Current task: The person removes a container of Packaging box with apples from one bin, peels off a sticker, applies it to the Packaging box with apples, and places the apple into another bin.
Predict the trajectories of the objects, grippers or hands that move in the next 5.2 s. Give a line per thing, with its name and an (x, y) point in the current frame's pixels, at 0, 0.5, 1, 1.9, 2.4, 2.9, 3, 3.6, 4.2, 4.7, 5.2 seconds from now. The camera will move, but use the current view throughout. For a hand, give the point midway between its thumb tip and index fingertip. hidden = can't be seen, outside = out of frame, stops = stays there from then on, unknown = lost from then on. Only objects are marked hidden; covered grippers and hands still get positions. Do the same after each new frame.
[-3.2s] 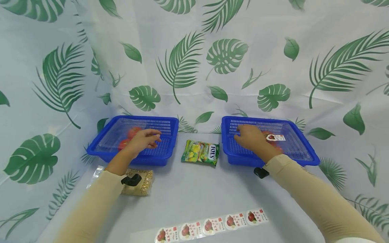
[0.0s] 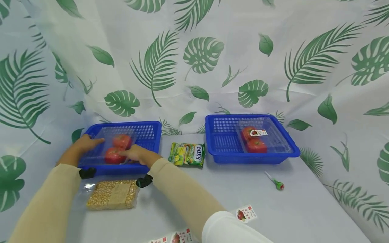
clear plastic box with two apples: (111, 146) (111, 144) (112, 140) (127, 155) (156, 171) (170, 183) (170, 185) (171, 196) (168, 203) (170, 187) (170, 187)
right hand: (126, 155) (131, 150) (135, 138) (163, 150) (193, 152) (210, 154) (211, 154) (220, 160) (222, 164) (224, 165) (229, 176)

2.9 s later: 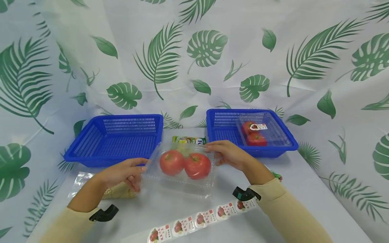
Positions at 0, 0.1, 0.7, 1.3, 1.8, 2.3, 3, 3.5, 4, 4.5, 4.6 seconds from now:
clear plastic box with two apples: (181, 169) (180, 170) (179, 182) (179, 188) (183, 171) stops
strip of apple stickers on backing paper: (191, 224) (191, 224) (191, 224) (191, 224) (191, 224) (191, 224) (195, 220) (195, 220) (195, 206) (196, 199) (196, 199)
apple label sticker: (159, 234) (159, 234) (159, 234) (159, 234) (159, 234) (159, 234) (163, 228) (179, 220) (186, 204) (193, 197) (193, 198)
left hand: (154, 165) (157, 169) (167, 182) (169, 181) (169, 182) (163, 226) (165, 224) (180, 215) (183, 196) (188, 194) (188, 197)
right hand: (212, 147) (214, 147) (222, 153) (223, 157) (225, 158) (230, 169) (233, 160) (212, 162) (189, 186) (191, 192) (191, 192)

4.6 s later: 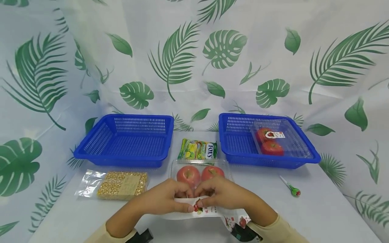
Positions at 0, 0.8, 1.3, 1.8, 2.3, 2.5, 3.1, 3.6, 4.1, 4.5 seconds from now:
strip of apple stickers on backing paper: (207, 210) (211, 205) (217, 213) (207, 217) (204, 219) (203, 218) (206, 220) (203, 226) (198, 239) (202, 240)
apple label sticker: (203, 207) (207, 202) (198, 198) (197, 202) (197, 201) (197, 201) (201, 209) (200, 219) (196, 213) (200, 207)
left hand: (198, 206) (199, 205) (198, 197) (198, 199) (200, 201) (199, 200) (197, 201) (185, 220) (171, 233) (166, 233)
right hand: (202, 201) (204, 192) (203, 197) (200, 202) (203, 199) (204, 198) (208, 204) (211, 219) (210, 214) (212, 207)

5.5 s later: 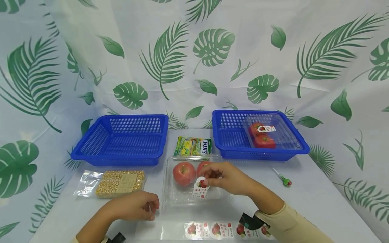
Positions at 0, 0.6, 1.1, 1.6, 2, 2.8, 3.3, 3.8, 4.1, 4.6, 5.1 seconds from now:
apple label sticker: (201, 188) (199, 183) (198, 175) stops
left hand: (162, 214) (192, 182) (200, 171) (200, 169) (200, 168) (199, 170) (198, 171) (198, 171) (199, 171) (200, 171) (201, 176)
right hand: (208, 179) (207, 172) (206, 167) (205, 166) (204, 165) (204, 166) (204, 168) (204, 168) (204, 168) (204, 172) (206, 184)

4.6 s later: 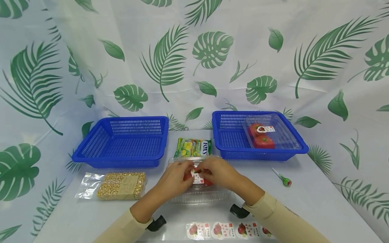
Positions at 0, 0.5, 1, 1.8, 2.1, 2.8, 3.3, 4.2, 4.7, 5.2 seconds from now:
left hand: (200, 171) (202, 176) (199, 188) (189, 179) (179, 176) (176, 188) (175, 192) (164, 183) (166, 183) (169, 183)
right hand: (204, 173) (207, 184) (209, 186) (221, 172) (228, 163) (229, 160) (227, 161) (233, 174) (234, 176) (241, 168)

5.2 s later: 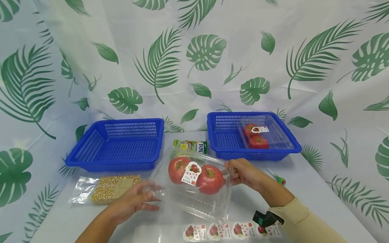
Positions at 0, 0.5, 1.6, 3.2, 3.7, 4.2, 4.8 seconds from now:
clear plastic box with two apples: (193, 185) (190, 164) (200, 144) (212, 134) (213, 133) (217, 132) (224, 128)
apple label sticker: (191, 173) (189, 154) (197, 136) (211, 125) (212, 124) (216, 124) (221, 119)
left hand: (164, 185) (173, 166) (189, 143) (203, 126) (204, 125) (207, 125) (212, 123)
right hand: (236, 168) (233, 158) (237, 155) (278, 131) (278, 127) (281, 128) (285, 123)

